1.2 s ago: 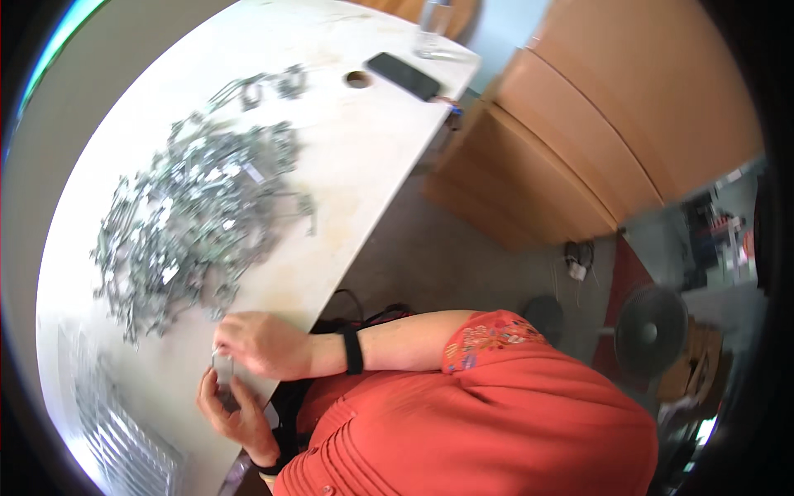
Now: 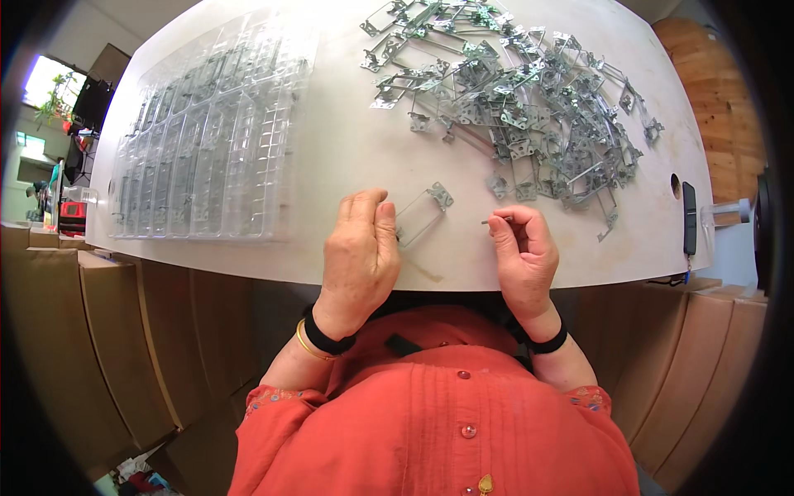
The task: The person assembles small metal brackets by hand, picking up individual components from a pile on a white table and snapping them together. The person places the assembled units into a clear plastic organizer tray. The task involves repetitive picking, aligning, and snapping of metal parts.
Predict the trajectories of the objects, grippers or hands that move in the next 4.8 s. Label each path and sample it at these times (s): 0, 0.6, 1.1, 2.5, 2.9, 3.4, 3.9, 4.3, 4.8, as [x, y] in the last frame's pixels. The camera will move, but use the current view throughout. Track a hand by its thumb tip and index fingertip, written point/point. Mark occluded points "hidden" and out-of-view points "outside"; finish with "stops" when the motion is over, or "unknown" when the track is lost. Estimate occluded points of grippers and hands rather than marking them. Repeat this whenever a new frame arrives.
metal wire bracket with end plates: [419, 218] [431, 223] [248, 198] [233, 159] [236, 156] [235, 171] [235, 171] [235, 171] hidden
small metal pin: [489, 222] [490, 222] [498, 216] [496, 219] [495, 220] [492, 221] [492, 218] [479, 237] hidden
left hand: [386, 203]/[385, 196] [410, 234]/[406, 229] [241, 238]/[217, 235] [229, 195]/[223, 193] [228, 188]/[223, 187] [252, 212]/[242, 211] [330, 237]/[317, 234] [441, 267]/[435, 254] [457, 288]/[455, 280]
right hand: [491, 221]/[497, 215] [497, 221]/[501, 215] [505, 213]/[508, 210] [504, 217]/[508, 213] [503, 216]/[507, 212] [500, 218]/[503, 215] [500, 216]/[503, 211] [485, 239]/[489, 234] [468, 293]/[471, 283]

